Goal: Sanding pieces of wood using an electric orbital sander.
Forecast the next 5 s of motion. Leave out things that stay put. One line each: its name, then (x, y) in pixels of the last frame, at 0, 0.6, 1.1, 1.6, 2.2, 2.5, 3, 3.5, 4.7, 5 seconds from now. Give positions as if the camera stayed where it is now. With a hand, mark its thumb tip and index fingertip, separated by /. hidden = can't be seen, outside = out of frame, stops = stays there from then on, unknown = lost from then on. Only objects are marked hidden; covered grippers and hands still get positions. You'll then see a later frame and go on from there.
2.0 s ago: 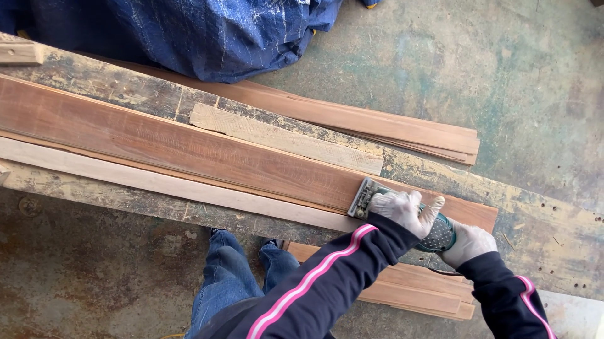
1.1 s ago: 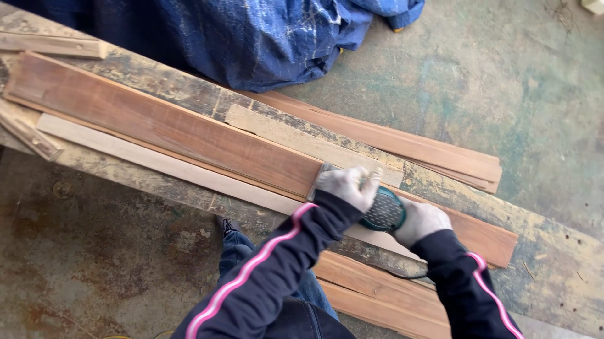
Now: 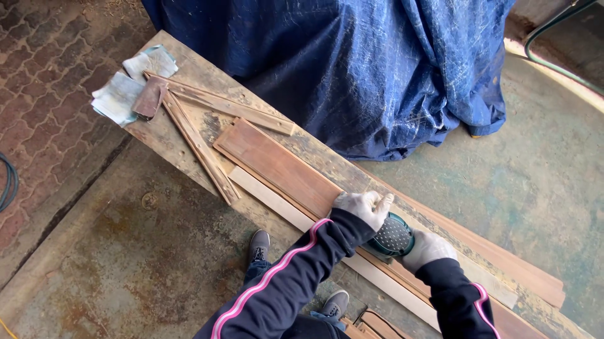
teal electric orbital sander: (385, 234) (273, 153) (364, 202) (429, 248) (341, 180) (326, 181) (402, 246) (343, 220) (383, 233) (357, 217)
left hand: (392, 196)/(376, 205) (278, 117)/(279, 128) (373, 164)/(362, 175) (444, 212)/(423, 217) (344, 146)/(342, 154) (327, 143)/(326, 153) (417, 212)/(399, 217) (351, 183)/(341, 192) (391, 193)/(375, 201) (360, 176)/(349, 185)
right hand: (393, 251)/(407, 243) (293, 175)/(302, 170) (370, 220)/(380, 213) (433, 271)/(445, 263) (355, 202)/(361, 189) (347, 204)/(349, 197) (407, 265)/(416, 255) (351, 240)/(364, 225) (388, 252)/(405, 248) (365, 235)/(379, 229)

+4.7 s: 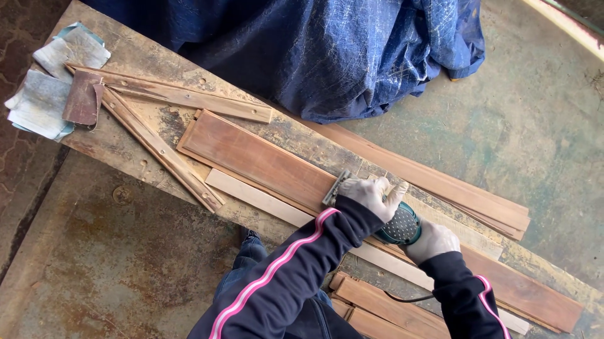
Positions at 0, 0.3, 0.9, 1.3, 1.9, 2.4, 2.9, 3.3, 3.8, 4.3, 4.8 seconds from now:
teal electric orbital sander: (392, 221) (366, 210) (210, 134) (223, 154) (217, 142) (206, 125) (242, 142) (353, 195) (418, 246) (343, 211) (243, 167)
left hand: (405, 187)/(384, 191) (373, 174)/(356, 179) (193, 83)/(199, 108) (207, 102)/(207, 127) (200, 88)/(201, 114) (188, 70)/(190, 102) (232, 90)/(233, 107) (367, 153)/(351, 164) (442, 215)/(421, 209) (351, 172)/(336, 186) (240, 127)/(244, 131)
right hand: (396, 237)/(410, 229) (373, 225)/(385, 215) (228, 154)/(240, 139) (235, 170)/(253, 157) (233, 158)/(251, 150) (223, 145)/(240, 133) (250, 163)/(270, 152) (351, 214)/(371, 207) (411, 259)/(433, 259) (349, 222)/(363, 216) (267, 190)/(275, 175)

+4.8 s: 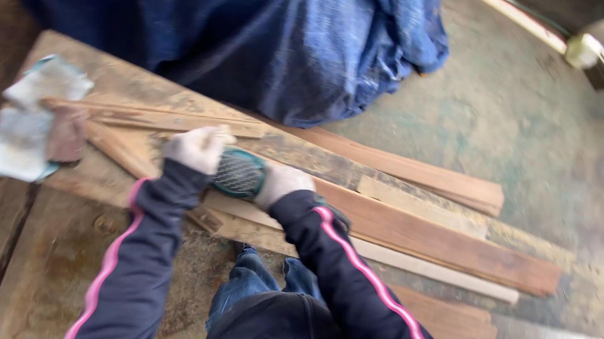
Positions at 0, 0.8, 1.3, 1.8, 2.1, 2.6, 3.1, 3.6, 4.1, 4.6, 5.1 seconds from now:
teal electric orbital sander: (234, 172) (452, 227) (522, 259) (475, 229) (441, 212) (490, 229) (547, 253) (515, 238) (460, 225) (401, 216) (332, 195)
left hand: (226, 132)/(231, 136) (469, 197)/(447, 201) (550, 238)/(523, 237) (492, 201)/(470, 211) (450, 180)/(429, 192) (512, 201)/(484, 206) (575, 230)/(547, 234) (538, 215)/(513, 217) (475, 195)/(450, 205) (404, 180)/(386, 193) (323, 153)/(315, 170)
right hand: (260, 192)/(266, 177) (464, 244)/(459, 233) (520, 273)/(527, 263) (477, 240)/(481, 229) (451, 227)/(451, 210) (489, 240)/(497, 230) (539, 266)/(549, 258) (511, 251)/(517, 237) (463, 237)/(466, 217) (408, 229)/(415, 213) (340, 212)/(352, 191)

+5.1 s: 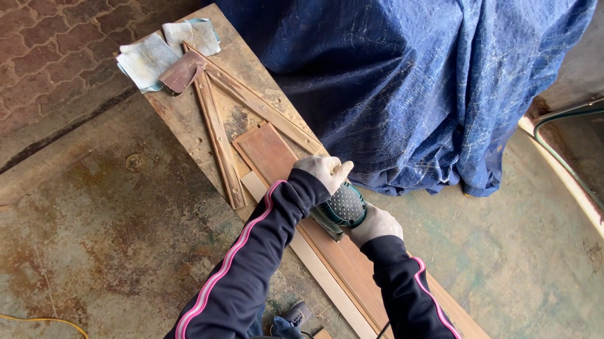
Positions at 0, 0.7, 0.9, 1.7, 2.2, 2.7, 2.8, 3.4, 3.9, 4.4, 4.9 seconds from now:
teal electric orbital sander: (340, 205) (290, 138) (302, 151) outside outside outside outside outside outside (377, 312) (323, 235)
left hand: (351, 163)/(337, 177) (293, 91)/(291, 106) (308, 109)/(307, 121) (470, 309)/(454, 305) outside outside outside outside (449, 335)/(430, 331) (389, 278)/(374, 281) (339, 179)/(318, 192)
right hand: (339, 225)/(358, 215) (303, 157)/(311, 152) (317, 174)/(322, 172) outside outside outside outside outside outside (384, 332)/(392, 319) (323, 254)/(343, 246)

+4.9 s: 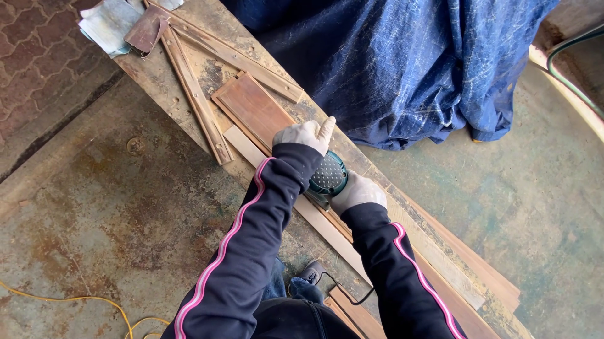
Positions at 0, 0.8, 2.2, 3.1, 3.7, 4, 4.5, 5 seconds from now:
teal electric orbital sander: (323, 175) (287, 133) outside (495, 315) (427, 254) (400, 224) (361, 180) (302, 141)
left hand: (332, 117)/(315, 136) (297, 79)/(290, 93) (563, 321)/(526, 312) (524, 288)/(495, 284) (443, 219)/(420, 221) (415, 184)/(395, 190) (373, 134)/(355, 149) (305, 95)/(305, 104)
right hand: (324, 192)/(344, 185) (303, 157)/(309, 153) outside (489, 332)/(503, 325) (427, 271)/(442, 264) (399, 244)/(416, 237) (364, 199)/(380, 192) (317, 164)/(323, 157)

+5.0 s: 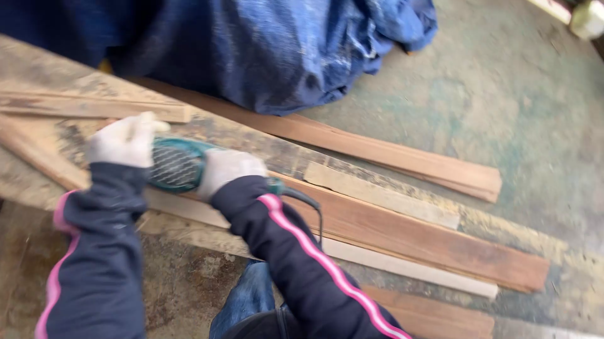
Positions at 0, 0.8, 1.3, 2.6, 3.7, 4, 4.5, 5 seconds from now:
teal electric orbital sander: (176, 166) (358, 223) (455, 249) (393, 250) (233, 201) (343, 212) (458, 269) outside
long reddish-brown wooden plank: (311, 207) (311, 207) (311, 207) (311, 207) (335, 201) (335, 198) (320, 197) (359, 210)
left hand: (148, 115)/(161, 122) (347, 189)/(341, 194) (473, 221)/(452, 225) (397, 217)/(379, 224) (103, 130)/(86, 125) (116, 132)/(96, 128) (123, 130)/(113, 133) (184, 157)/(164, 154)
right hand: (206, 182)/(212, 169) (377, 238)/(376, 223) (458, 263)/(462, 246) (399, 265)/(403, 243) (269, 226)/(272, 215) (354, 241)/(361, 233) (448, 287)/(460, 296) outside

